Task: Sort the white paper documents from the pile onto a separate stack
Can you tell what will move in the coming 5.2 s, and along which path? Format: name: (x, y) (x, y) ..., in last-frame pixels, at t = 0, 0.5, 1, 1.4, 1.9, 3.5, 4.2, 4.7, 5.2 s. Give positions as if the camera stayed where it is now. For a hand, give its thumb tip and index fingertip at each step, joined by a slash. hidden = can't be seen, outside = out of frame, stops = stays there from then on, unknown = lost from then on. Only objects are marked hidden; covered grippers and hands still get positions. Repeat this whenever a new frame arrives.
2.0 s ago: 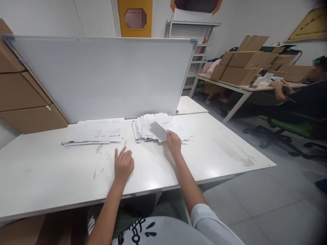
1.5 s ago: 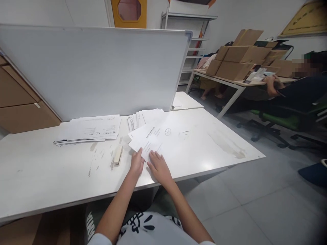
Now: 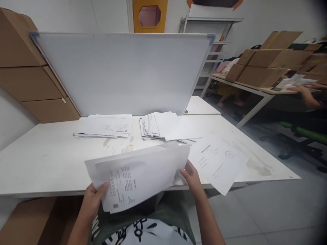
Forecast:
white sheets with QR code and round stamp: (141, 176) (141, 197) (138, 192) (140, 185) (146, 180) (105, 127) (103, 123) (105, 124) (105, 124)
left hand: (109, 180)/(110, 177) (113, 180)/(114, 180) (111, 177)/(112, 178) (114, 172)/(113, 169) (137, 146)/(140, 143) (104, 144)/(103, 141) (104, 145)/(106, 143) (107, 142)/(108, 141) (132, 150)/(135, 143)
right hand: (179, 166)/(178, 157) (169, 176)/(175, 184) (166, 175)/(165, 171) (167, 172)/(167, 166) (169, 170)/(169, 164) (137, 124)/(136, 123) (130, 124)/(133, 122) (157, 138)/(156, 133) (228, 186)/(221, 178)

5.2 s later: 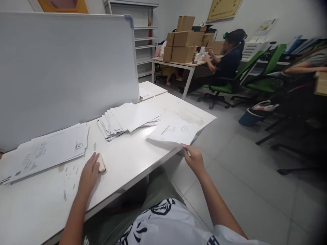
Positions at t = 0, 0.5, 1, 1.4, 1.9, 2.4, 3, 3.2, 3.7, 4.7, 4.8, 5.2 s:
white sheet with bold title and round stamp: (173, 133) (162, 143) (159, 150) (139, 158) (112, 168) (112, 168) (112, 168) (112, 168) (112, 168) hidden hidden hidden
white sheet with faint print at one end: hidden (136, 117) (133, 113) (146, 141) (156, 157) (148, 154) (148, 154) (148, 154) (148, 154) (156, 191) (149, 188) (149, 174)
left hand: (98, 163)/(100, 155) (129, 140)/(129, 130) (123, 128)/(127, 130) (107, 148)/(109, 150) (101, 152)/(90, 141) (86, 141)/(75, 139) (84, 145)/(79, 141) (82, 151)/(82, 146) (88, 147)/(91, 141) (127, 224)/(134, 220) (118, 224)/(115, 223) (116, 202)/(121, 199)
right hand: (184, 149)/(179, 145) (165, 162)/(160, 161) (172, 169)/(164, 165) (148, 182)/(142, 182) (161, 178)/(157, 170) (151, 171)/(144, 164) (150, 167)/(143, 162) (150, 167)/(143, 162) (149, 166)/(143, 159) (179, 170)/(173, 167) (176, 175)/(172, 169) (174, 160)/(172, 156)

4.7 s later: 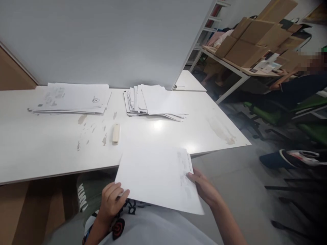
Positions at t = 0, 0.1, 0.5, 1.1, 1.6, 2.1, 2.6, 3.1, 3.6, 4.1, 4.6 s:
white sheet with faint print at one end: (157, 178) (153, 174) (159, 162) (169, 137) (129, 181) (135, 174) (139, 159) (139, 150) (137, 155) (101, 156) (69, 92)
left hand: (123, 192)/(130, 192) (116, 188)/(115, 187) (122, 172)/(125, 170) (129, 146)/(127, 144) (94, 183)/(86, 176) (96, 162)/(95, 151) (101, 152)/(96, 142) (125, 129)/(125, 121) (119, 126)/(118, 120) (58, 141)/(52, 135) (47, 150)/(35, 148)
right hand: (189, 172)/(182, 166) (185, 175)/(180, 168) (191, 162)/(189, 157) (192, 142)/(191, 138) (159, 168)/(157, 165) (162, 164)/(160, 164) (164, 147)/(162, 146) (162, 138)/(156, 136) (162, 140)/(156, 139) (132, 131)/(124, 135) (96, 99)/(96, 95)

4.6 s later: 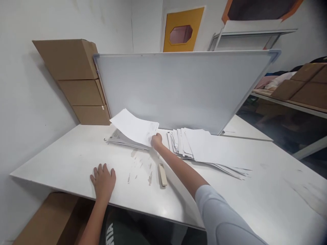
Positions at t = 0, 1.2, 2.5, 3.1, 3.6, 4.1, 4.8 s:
white sheet with faint print at one end: (135, 128) (136, 135) stops
white sheets with faint print at one end: (212, 146) (212, 146) (223, 146) (241, 187) (220, 230) (219, 233) (222, 244)
left hand: (111, 170)/(105, 165) (112, 165)/(105, 161) (114, 164)/(106, 161) (144, 199)/(141, 181) (163, 214)/(157, 208) (178, 240)/(171, 220) (180, 227)/(174, 220)
right hand: (151, 135)/(151, 131) (180, 139)/(187, 131) (211, 150)/(214, 145) (295, 213)/(274, 200) outside outside outside

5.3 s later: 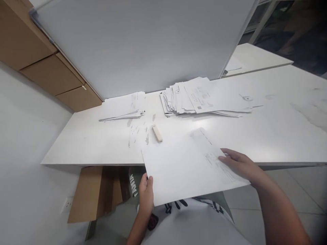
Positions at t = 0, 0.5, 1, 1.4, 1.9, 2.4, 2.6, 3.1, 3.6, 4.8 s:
white sheets with faint print at one end: (190, 167) (178, 153) (177, 151) (175, 149) (176, 152) (173, 155) (173, 156) (173, 160) (173, 158) hidden
cream stapler: (157, 133) (157, 133) (152, 132) (149, 130) (150, 132) (151, 133) hidden hidden hidden (151, 133)
left hand: (153, 175)/(154, 174) (141, 165)/(133, 159) (164, 139)/(159, 127) (168, 143)/(162, 131) (163, 140)/(161, 130) (167, 141)/(161, 130) (170, 142)/(163, 132) (172, 142)/(168, 130) (172, 143)/(171, 130) (140, 132)/(134, 125)
right hand: (217, 156)/(214, 153) (202, 142)/(199, 140) (196, 138)/(193, 137) (195, 137)/(191, 136) (195, 138)/(191, 136) (196, 140)/(195, 137) (197, 141)/(197, 138) (200, 144)/(200, 138) (200, 142)/(201, 138) unknown

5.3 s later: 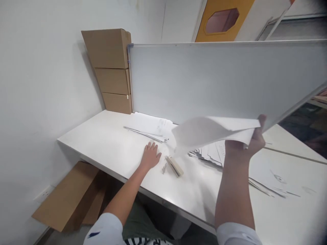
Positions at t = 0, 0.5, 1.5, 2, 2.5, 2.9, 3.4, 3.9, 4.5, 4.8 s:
white sheets with faint print at one end: (212, 133) (159, 116) (154, 120) stops
white printed sheet with round stamp: (271, 171) (271, 171) (271, 171) (271, 171) (285, 167) (286, 167) (283, 164) (273, 166) outside outside
left hand: (160, 153)/(157, 146) (159, 152)/(157, 145) (158, 147)/(156, 141) (158, 147)/(156, 140) (158, 146)/(156, 140) (158, 146)/(156, 140) (158, 146)/(156, 140) (166, 159)/(170, 156) (240, 169)/(250, 166) (238, 169)/(244, 168)
right hand: (253, 125)/(240, 124) (171, 129)/(168, 128) (177, 139)/(177, 129) (244, 158)/(249, 156) (235, 160)/(244, 153) (223, 166)/(231, 152) (264, 165)/(252, 163) (280, 181)/(263, 176) unknown

